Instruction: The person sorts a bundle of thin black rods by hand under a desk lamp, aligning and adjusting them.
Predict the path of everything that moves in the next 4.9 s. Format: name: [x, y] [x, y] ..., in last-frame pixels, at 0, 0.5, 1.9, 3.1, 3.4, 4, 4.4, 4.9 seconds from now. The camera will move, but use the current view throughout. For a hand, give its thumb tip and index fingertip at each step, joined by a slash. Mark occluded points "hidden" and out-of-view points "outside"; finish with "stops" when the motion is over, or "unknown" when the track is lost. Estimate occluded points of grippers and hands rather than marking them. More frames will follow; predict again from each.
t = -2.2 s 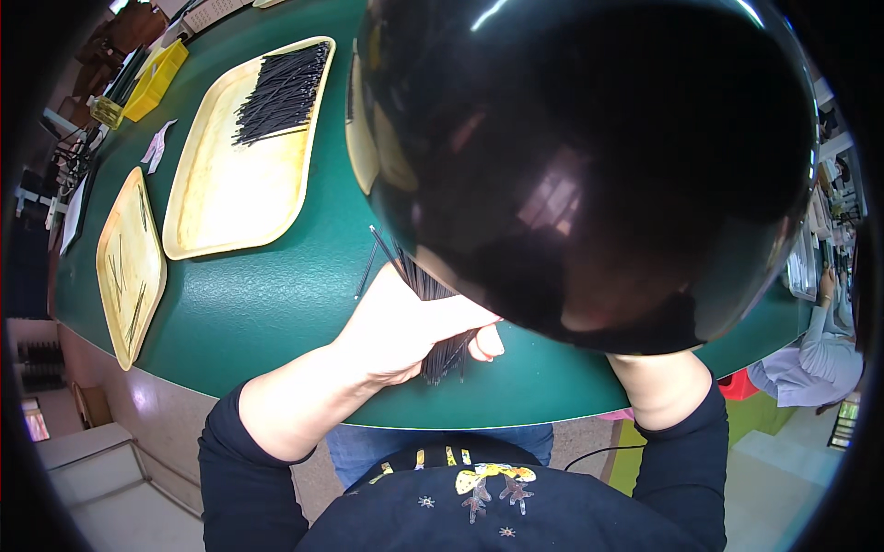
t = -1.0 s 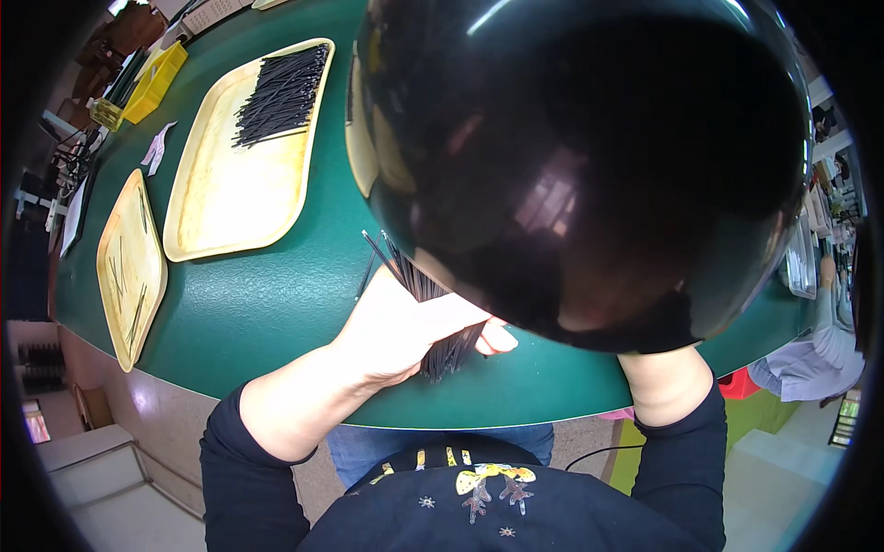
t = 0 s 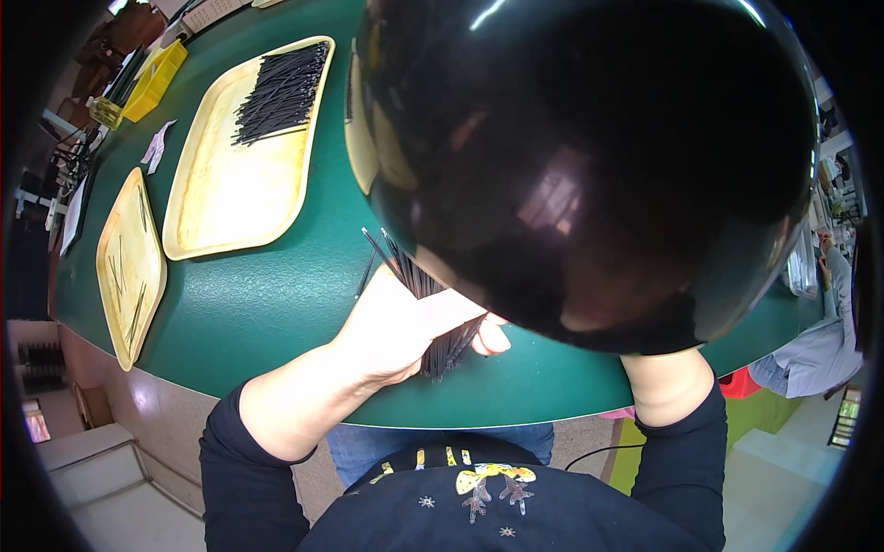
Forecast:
bundle of thin black rods: [425, 288] [445, 300] [438, 280] [448, 306] [433, 289] [422, 280] [423, 278] [418, 272]
left hand: [484, 303]/[492, 311] [501, 318]/[513, 336] [497, 297]/[500, 302] [512, 322]/[520, 330] [486, 307]/[490, 314] [475, 296]/[476, 317] [470, 292]/[478, 307] [465, 290]/[473, 306]

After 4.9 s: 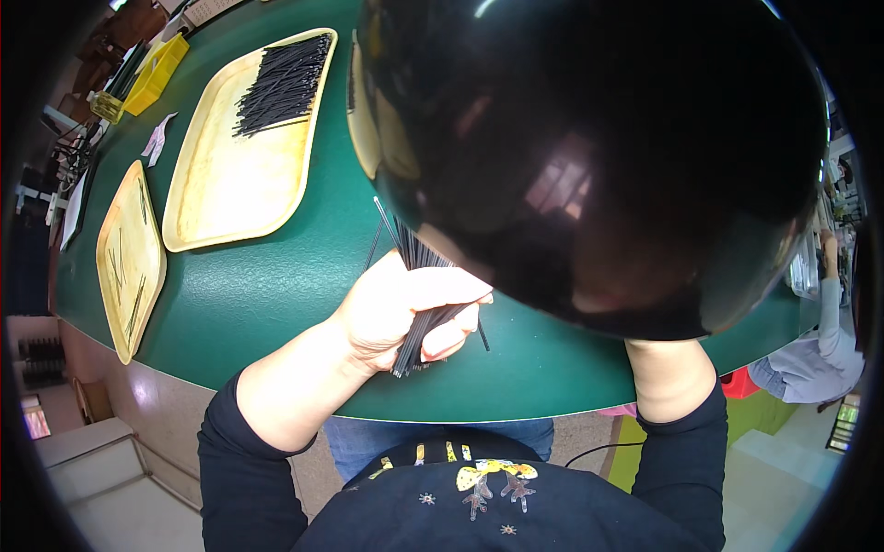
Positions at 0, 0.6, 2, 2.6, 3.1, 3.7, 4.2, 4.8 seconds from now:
bundle of thin black rods: [423, 262] [418, 269] [446, 283] [444, 272] [422, 277] [430, 271] [428, 278] [452, 268]
left hand: [471, 282]/[479, 298] [469, 290]/[476, 306] [503, 297]/[492, 317] [505, 295]/[500, 313] [473, 280]/[476, 302] [486, 286]/[492, 303] [478, 285]/[485, 300] [492, 268]/[484, 272]
right hand: [531, 283]/[545, 209] [529, 306]/[514, 249] [556, 292]/[568, 184] [584, 259]/[593, 174] [537, 279]/[525, 196] [534, 249]/[546, 173] [542, 298]/[509, 231] [594, 156]/[602, 124]

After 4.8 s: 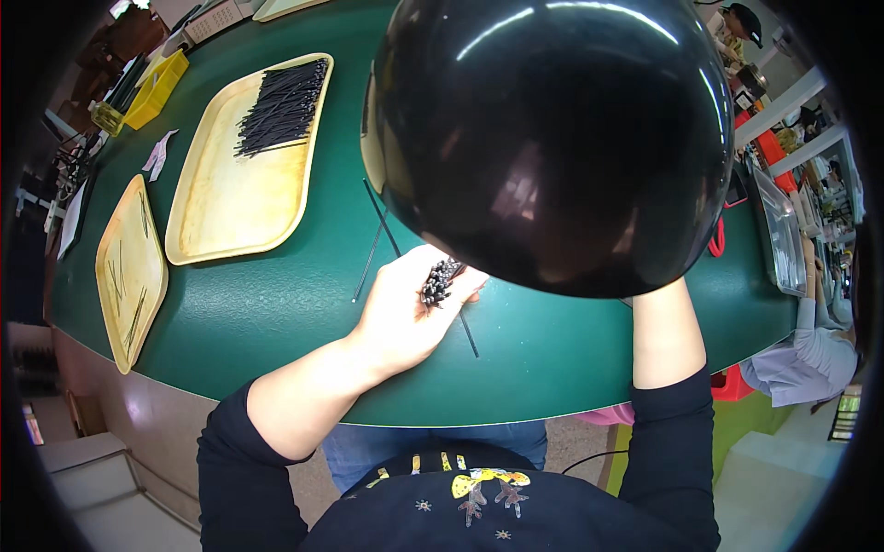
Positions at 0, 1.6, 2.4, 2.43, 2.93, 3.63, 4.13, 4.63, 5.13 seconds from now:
bundle of thin black rods: [439, 282] [418, 291] [428, 296] [421, 292] [423, 293] [431, 289] [426, 288] [412, 289] [419, 295]
left hand: [476, 280]/[468, 285] [474, 302]/[478, 318] [476, 311]/[480, 334] [471, 306]/[474, 329] [471, 306]/[482, 320] [484, 306]/[492, 320] [476, 299]/[479, 316] [460, 299]/[469, 317] [470, 295]/[483, 318]
right hand: [570, 173]/[578, 143] [536, 288]/[545, 181] [504, 294]/[504, 211] [506, 299]/[504, 212] [510, 307]/[506, 235] [572, 275]/[594, 167] [543, 276]/[582, 193] [533, 260]/[548, 195] [500, 286]/[497, 256]

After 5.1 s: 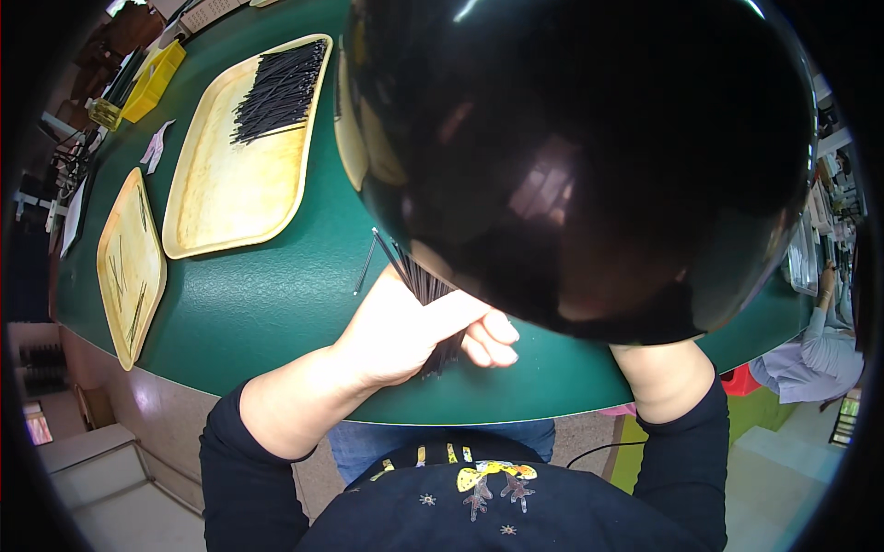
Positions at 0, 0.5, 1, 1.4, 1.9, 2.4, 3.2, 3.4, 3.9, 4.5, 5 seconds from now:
bundle of thin black rods: [428, 290] [426, 287] [419, 285] [412, 280] [429, 291] [430, 292] [423, 286] [426, 287] [419, 287] [438, 296] [418, 283]
left hand: [482, 290]/[496, 315] [480, 298]/[474, 327] [476, 299]/[471, 319] [458, 287]/[457, 316] [480, 304]/[483, 326] [486, 302]/[490, 329] [474, 300]/[478, 324] [479, 302]/[483, 325] [466, 295]/[480, 320] [496, 305]/[495, 345] [471, 290]/[473, 319]
right hand: [514, 280]/[511, 248] [549, 259]/[554, 186] [558, 245]/[567, 170] [548, 258]/[553, 187] [529, 287]/[528, 271] [547, 287]/[542, 283] [515, 279]/[518, 226] [508, 290]/[507, 227] [542, 252]/[539, 215] [525, 293]/[519, 231] [571, 280]/[572, 202]

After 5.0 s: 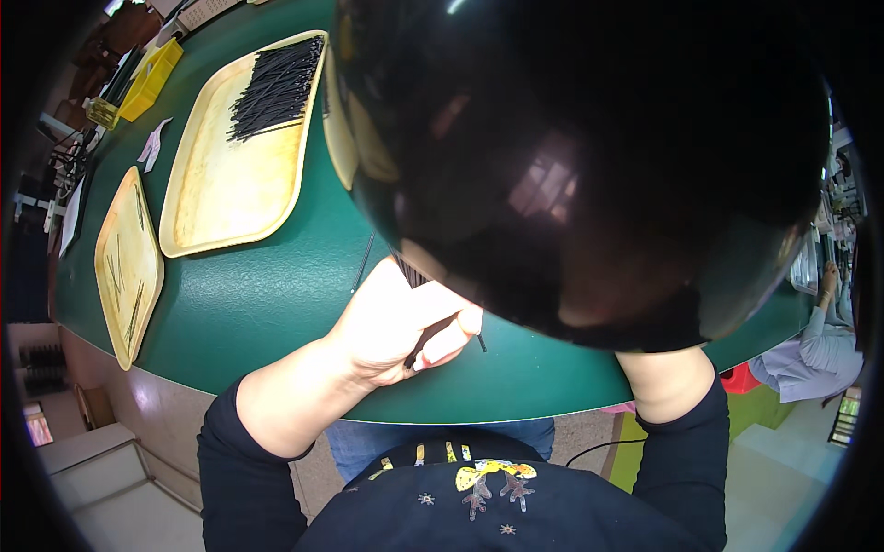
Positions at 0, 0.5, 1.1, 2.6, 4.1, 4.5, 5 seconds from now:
bundle of thin black rods: [416, 280] [412, 263] [430, 276] [399, 260] [428, 276] [423, 277] [437, 283]
left hand: [469, 287]/[471, 316] [457, 273]/[468, 298] [476, 269]/[501, 289] [453, 267]/[429, 306] [480, 278]/[470, 316] [477, 281]/[479, 322] [497, 280]/[513, 324]
right hand: [570, 277]/[571, 198] [524, 256]/[527, 184] [507, 293]/[502, 264] [510, 258]/[535, 193] [532, 284]/[530, 266] [532, 309]/[525, 273] [517, 288]/[513, 269]

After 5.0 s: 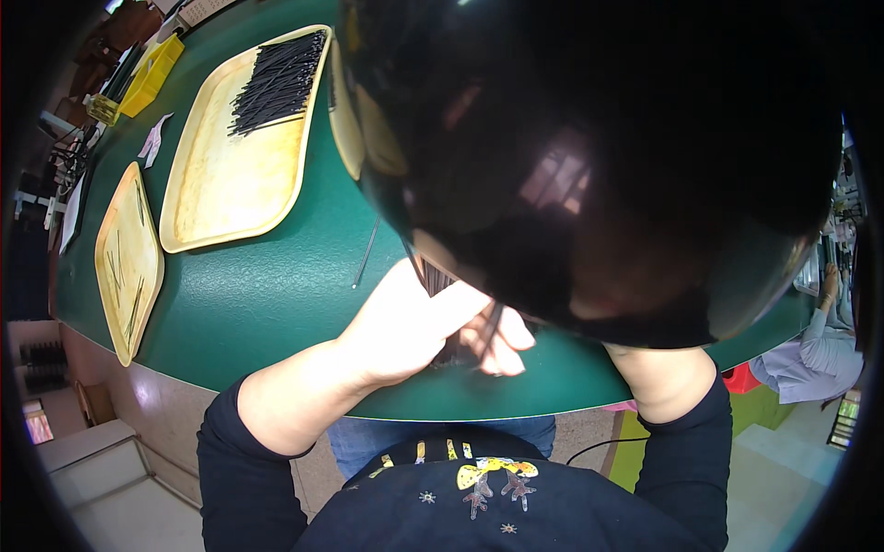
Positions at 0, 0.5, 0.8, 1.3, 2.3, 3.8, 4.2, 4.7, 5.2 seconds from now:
bundle of thin black rods: [435, 283] [425, 279] [432, 289] [419, 279] [447, 245] [424, 276] [432, 284] [438, 285] [448, 294]
left hand: [498, 280]/[514, 326] [479, 288]/[473, 325] [478, 310]/[465, 350] [476, 293]/[470, 339] [475, 244]/[475, 253] [475, 283]/[467, 314] [481, 293]/[468, 340] [488, 289]/[492, 329] [492, 290]/[517, 330]
right hand: [518, 288]/[515, 268] [505, 275]/[503, 264] [528, 295]/[529, 289] [543, 270]/[560, 168] [603, 93]/[600, 79] [548, 243]/[549, 220] [520, 293]/[521, 267] [531, 292]/[526, 274] [538, 272]/[531, 247]

